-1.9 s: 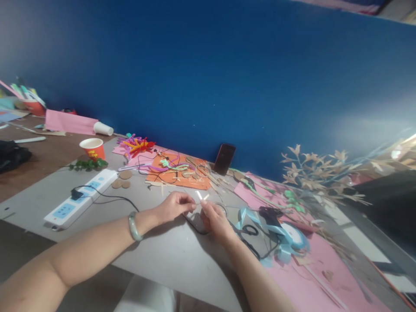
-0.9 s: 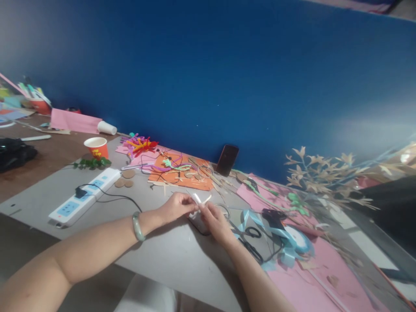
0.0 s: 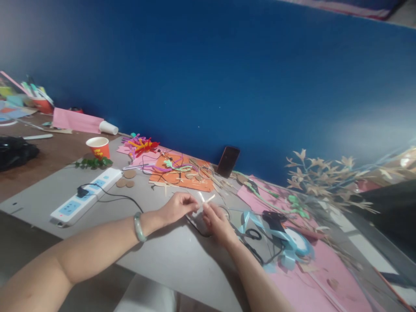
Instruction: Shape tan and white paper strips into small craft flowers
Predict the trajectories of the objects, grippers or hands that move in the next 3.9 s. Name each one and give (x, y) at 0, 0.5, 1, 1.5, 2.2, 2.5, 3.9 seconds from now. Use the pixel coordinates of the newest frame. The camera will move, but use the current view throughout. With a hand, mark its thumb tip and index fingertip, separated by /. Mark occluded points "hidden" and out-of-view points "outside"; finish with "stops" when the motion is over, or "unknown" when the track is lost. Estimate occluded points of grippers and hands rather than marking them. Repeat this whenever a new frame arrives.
white pen-like curling tool: (204, 203) (215, 200) (213, 201) (227, 199) (217, 203) stops
thin tan paper strip: (205, 203) (202, 204) (205, 204) (205, 208) stops
left hand: (201, 206)/(197, 210) (200, 206)/(197, 208) (201, 208)/(197, 210) (203, 212)/(199, 212) (202, 213)/(201, 214) (202, 214)/(201, 216) (202, 208)/(200, 211)
right hand: (206, 202)/(208, 215) (215, 198)/(217, 216) (212, 200)/(214, 215) (214, 202)/(216, 204) (203, 207)/(208, 214) (203, 208)/(207, 216) (205, 209)/(206, 211)

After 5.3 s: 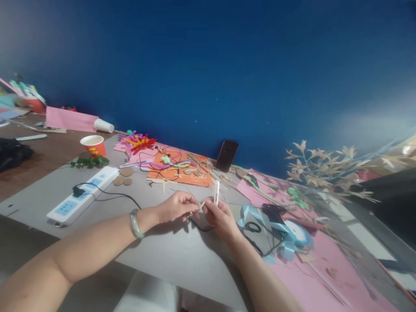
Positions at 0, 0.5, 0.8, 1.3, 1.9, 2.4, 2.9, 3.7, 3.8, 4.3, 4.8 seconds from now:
white pen-like curling tool: (216, 195) (218, 195) (231, 193) (259, 193) (240, 193) (231, 194) (216, 199) (224, 192) (225, 192) (202, 196) (197, 202)
thin tan paper strip: (200, 207) (199, 211) (199, 200) (218, 206) hidden hidden hidden hidden hidden hidden hidden
left hand: (202, 206)/(200, 212) (201, 210)/(197, 211) (196, 201)/(193, 203) (210, 206)/(211, 207) (170, 182)/(172, 184) unknown
right hand: (207, 199)/(206, 211) (206, 200)/(207, 205) (219, 195)/(220, 201) (244, 190)/(244, 202) (231, 192)/(229, 201) (222, 196)/(220, 201) (204, 202)/(202, 205) (213, 196)/(213, 201) (213, 196)/(214, 201) (201, 200)/(203, 204) (199, 201)/(202, 213)

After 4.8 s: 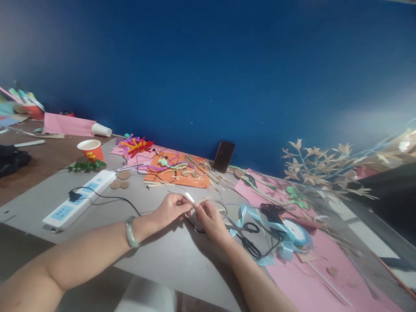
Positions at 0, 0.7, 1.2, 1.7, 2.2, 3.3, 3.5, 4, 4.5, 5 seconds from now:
white pen-like curling tool: (193, 203) (204, 198) (207, 193) (195, 203) (218, 192) (197, 200) (204, 197) (195, 201) (195, 202) (212, 195)
right hand: (195, 202)/(199, 214) (205, 197)/(207, 213) (208, 196)/(210, 206) (197, 201)/(201, 213) (217, 191)/(218, 206) (199, 200)/(203, 214) (206, 197)/(209, 214) (196, 204)/(202, 211) (197, 200)/(198, 212) (214, 192)/(213, 208)

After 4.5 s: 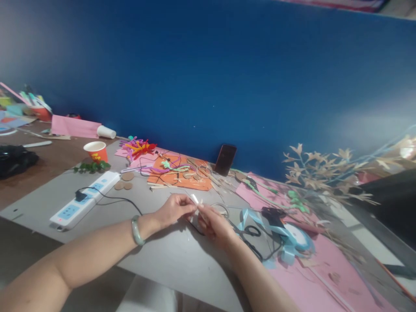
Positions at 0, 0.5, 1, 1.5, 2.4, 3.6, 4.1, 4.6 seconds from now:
white pen-like curling tool: (198, 205) (214, 197) (199, 203) (212, 198) (250, 189) (229, 189) (207, 197) (203, 200)
thin tan paper strip: (197, 206) (201, 204) (201, 202) (200, 201) (218, 212) hidden hidden hidden
thin tan paper strip: hidden hidden hidden hidden hidden (166, 180) (202, 190) (207, 202)
left hand: (197, 207)/(193, 211) (197, 205)/(193, 208) (197, 205)/(192, 210) (196, 203)/(192, 207) (210, 209)/(210, 212) (160, 183)/(162, 186) (197, 194)/(194, 195) (202, 205)/(199, 207)
right hand: (200, 202)/(200, 214) (216, 194)/(215, 210) (199, 203)/(205, 215) (213, 195)/(215, 212) (253, 189)/(245, 199) (231, 192)/(228, 205) (207, 200)/(210, 207) (203, 202)/(207, 211)

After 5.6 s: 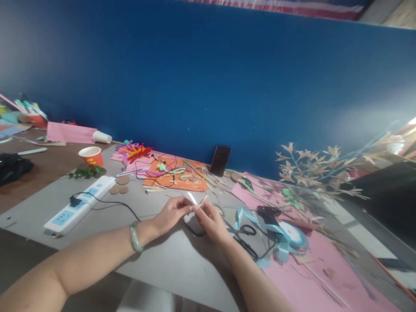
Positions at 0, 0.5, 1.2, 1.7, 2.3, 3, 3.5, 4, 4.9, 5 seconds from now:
white pen-like curling tool: (194, 202) (200, 199) (194, 202) (199, 201) (219, 190) (207, 198) (209, 197) (210, 196) (193, 205) (194, 205)
thin tan paper strip: (200, 203) (201, 204) (200, 203) (197, 204) (194, 197) (195, 209) (195, 208) (196, 206) (197, 202) (197, 202)
left hand: (196, 207)/(194, 211) (195, 205)/(191, 207) (194, 206)/(192, 209) (194, 205)/(191, 207) (190, 198)/(188, 203) (195, 208)/(192, 212) stops
right hand: (195, 205)/(199, 213) (201, 201)/(205, 215) (193, 206)/(197, 212) (200, 200)/(205, 214) (215, 193)/(218, 204) (198, 204)/(201, 212) (200, 203)/(203, 210) (202, 202)/(205, 210) (194, 204)/(200, 214) (194, 204)/(200, 215)

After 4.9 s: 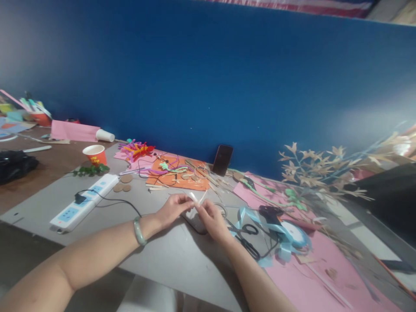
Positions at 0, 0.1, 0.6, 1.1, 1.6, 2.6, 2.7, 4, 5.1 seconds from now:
white pen-like curling tool: (196, 204) (197, 204) (197, 202) (204, 197) (197, 202) (195, 201) (195, 201) (203, 196) (210, 201)
right hand: (197, 203)/(202, 213) (197, 203)/(203, 213) (200, 199)/(201, 212) (207, 196)/(211, 207) (199, 201)/(204, 212) (195, 203)/(199, 212) (196, 203)/(201, 212) (206, 197)/(208, 208) (211, 197)/(212, 212)

